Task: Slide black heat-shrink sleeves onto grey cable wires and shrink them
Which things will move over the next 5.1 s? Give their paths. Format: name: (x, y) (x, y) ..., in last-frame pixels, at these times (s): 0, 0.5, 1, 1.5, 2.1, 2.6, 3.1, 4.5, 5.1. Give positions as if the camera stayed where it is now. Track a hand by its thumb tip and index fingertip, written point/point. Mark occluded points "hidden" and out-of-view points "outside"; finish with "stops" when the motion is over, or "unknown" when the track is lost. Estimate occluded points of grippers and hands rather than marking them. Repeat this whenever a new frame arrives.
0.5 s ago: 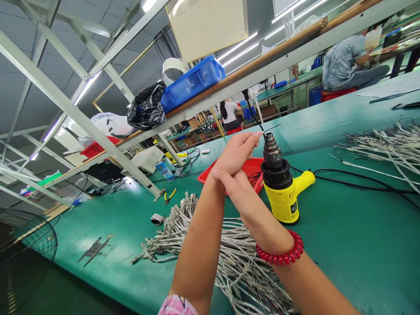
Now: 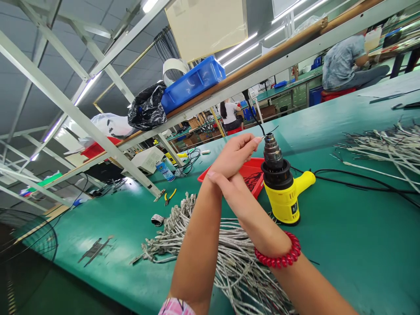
grey cable with black sleeve: (261, 139) (252, 144) (252, 140) (256, 132) (257, 135) (249, 139) (241, 144) (261, 143) (216, 166)
left hand: (264, 137)/(255, 151) (258, 144)/(242, 158) (253, 136)/(248, 155) (254, 127)/(253, 146) (255, 129)/(254, 147) (247, 133)/(247, 151) (239, 138)/(238, 159) (266, 143)/(258, 155) (209, 165)/(211, 187)
right hand: (208, 171)/(216, 155) (197, 182)/(202, 163) (204, 177)/(206, 164) (213, 167)/(217, 158) (217, 166)/(219, 158) (211, 172)/(211, 162) (197, 184)/(204, 165) (212, 179)/(209, 160) (183, 233)/(186, 219)

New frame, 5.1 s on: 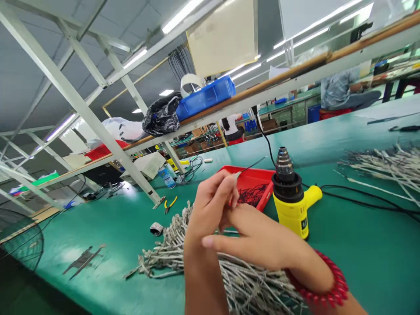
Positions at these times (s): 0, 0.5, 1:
grey cable with black sleeve: (238, 174) (226, 189) (218, 191)
left hand: (232, 172)/(231, 195) (226, 193)/(231, 199) (219, 194)/(223, 209)
right hand: (204, 240)/(203, 226) (222, 194)/(225, 193) (232, 190)/(223, 194)

